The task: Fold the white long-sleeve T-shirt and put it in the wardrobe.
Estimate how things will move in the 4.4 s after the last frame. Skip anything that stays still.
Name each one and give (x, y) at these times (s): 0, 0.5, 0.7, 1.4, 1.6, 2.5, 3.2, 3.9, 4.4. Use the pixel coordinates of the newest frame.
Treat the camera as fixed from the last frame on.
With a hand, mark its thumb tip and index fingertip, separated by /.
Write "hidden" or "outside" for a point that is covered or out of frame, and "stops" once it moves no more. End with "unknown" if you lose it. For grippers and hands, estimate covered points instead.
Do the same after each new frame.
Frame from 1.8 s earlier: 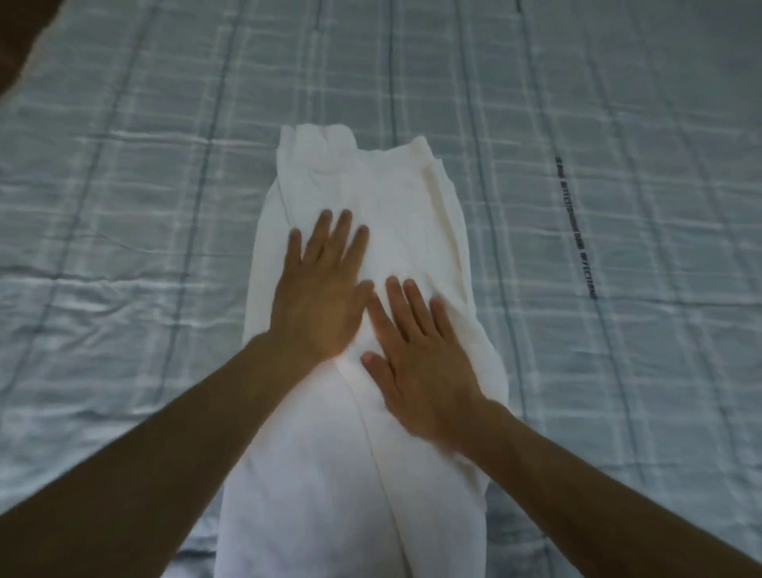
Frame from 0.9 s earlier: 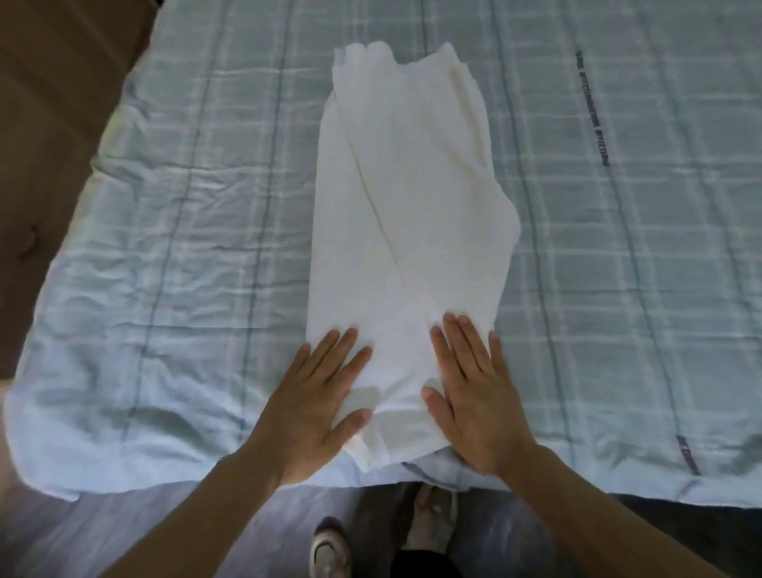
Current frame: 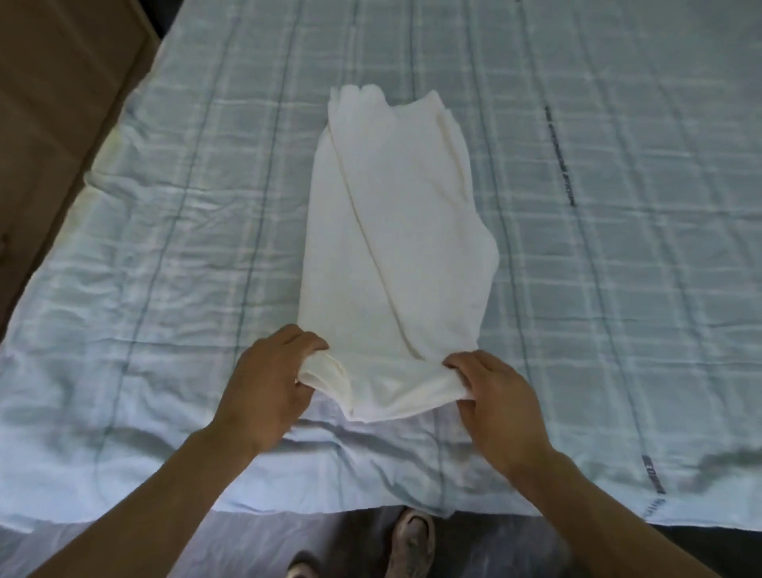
white long-sleeve T-shirt: (396, 262) (394, 236) (394, 228) (397, 252) (396, 248) (392, 230) (390, 215) (395, 247) (398, 269)
left hand: (306, 383)/(325, 354) (330, 177)/(327, 186) (331, 90)/(328, 111) (384, 134)/(381, 108) (383, 145)/(383, 118) (390, 236)/(388, 187) (317, 230)/(360, 190) (343, 153)/(343, 146) (382, 210)/(381, 171)
right hand: (460, 397)/(448, 368) (470, 193)/(468, 178) (458, 101)/(458, 95) (404, 147)/(410, 122) (413, 158)/(415, 130) (435, 239)/(438, 185) (472, 238)/(444, 195) (457, 156)/(445, 140) (409, 186)/(415, 159)

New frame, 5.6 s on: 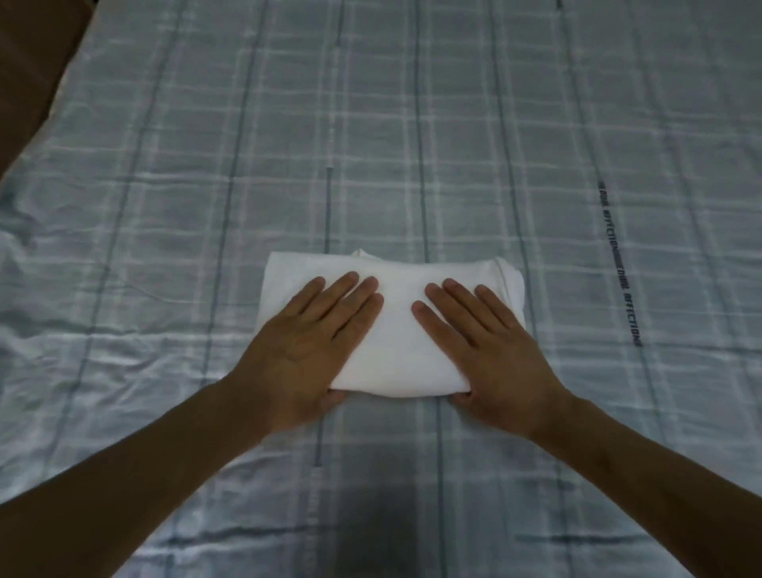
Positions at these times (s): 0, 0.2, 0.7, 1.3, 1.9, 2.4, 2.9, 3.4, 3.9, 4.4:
left hand: (336, 384)/(367, 295) (330, 411)/(381, 341) (281, 360)/(329, 308) unknown
right hand: (448, 386)/(425, 302) (454, 384)/(442, 315) (492, 365)/(456, 305) unknown

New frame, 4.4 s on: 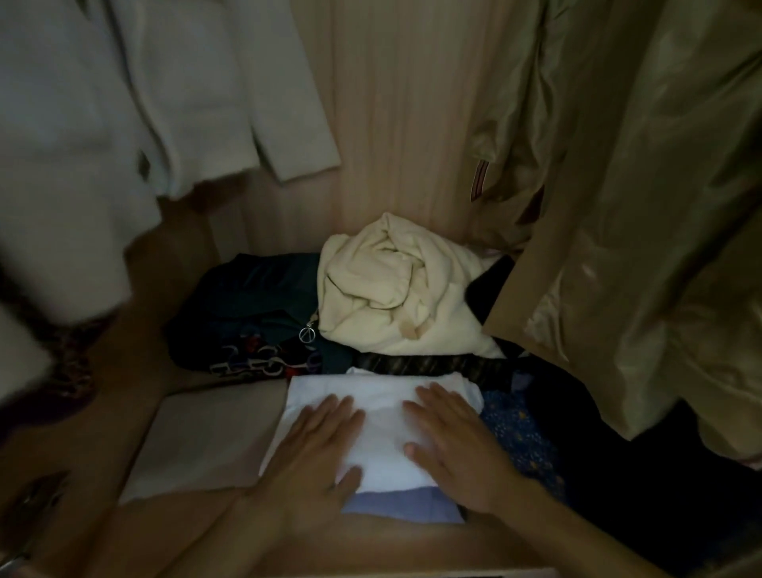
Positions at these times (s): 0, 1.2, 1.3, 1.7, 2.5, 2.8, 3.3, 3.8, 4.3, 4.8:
white long-sleeve T-shirt: (379, 429) (380, 467) stops
left hand: (362, 466)/(361, 403) (350, 497)/(355, 428) (354, 504)/(355, 440) outside/(388, 537) unknown
right hand: (408, 448)/(407, 398) (446, 492)/(455, 434) (460, 513)/(464, 448) outside/(564, 555) unknown

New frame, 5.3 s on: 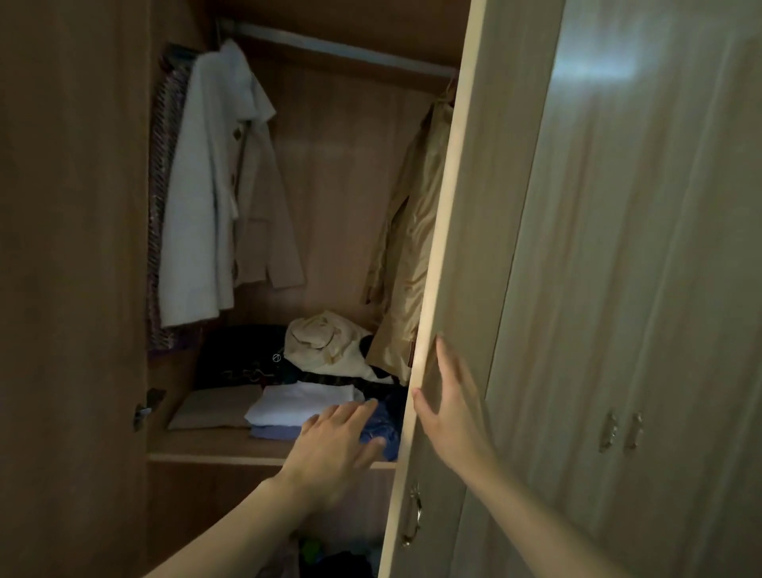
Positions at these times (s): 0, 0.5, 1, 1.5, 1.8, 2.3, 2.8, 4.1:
wooden wardrobe door with brass handle: (476, 292) (438, 267) (431, 267) (422, 267) (412, 263) (405, 276) stops
wooden wardrobe door with brass handle: (71, 298) (71, 298) (71, 298) (71, 298) (71, 298) (71, 298) (71, 298) outside
left hand: (383, 430)/(376, 390) (362, 408)/(357, 372) (339, 376)/(333, 344) (339, 355)/(335, 334) (337, 351)/(334, 332) (337, 352)/(331, 342) (289, 361)/(284, 333) outside
right hand: (413, 386)/(443, 331) (355, 366)/(392, 310) (339, 351)/(364, 300) (347, 349)/(360, 299) (346, 345)/(358, 299) (349, 344)/(357, 299) (299, 353)/(317, 311) (130, 406)/(155, 328)

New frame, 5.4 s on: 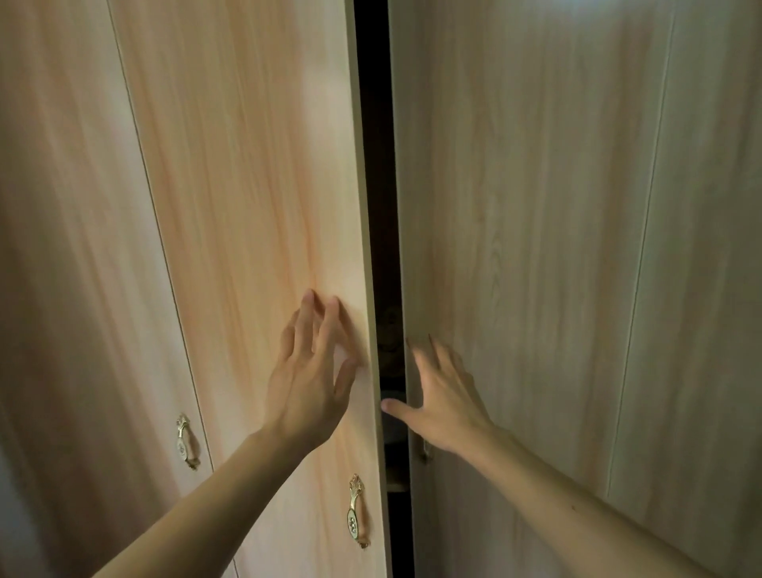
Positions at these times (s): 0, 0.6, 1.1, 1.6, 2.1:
wooden wardrobe door with brass handle: (264, 286) (279, 291) (280, 287) (280, 281) (283, 288)
left hand: (357, 353)/(331, 299) (361, 353)/(345, 301) (378, 370)/(369, 301) (374, 369)/(373, 300) (378, 368)/(377, 301)
right hand: (377, 401)/(409, 333) (393, 384)/(387, 326) (382, 383)/(404, 326) (394, 365)/(423, 300) (399, 367)/(431, 298)

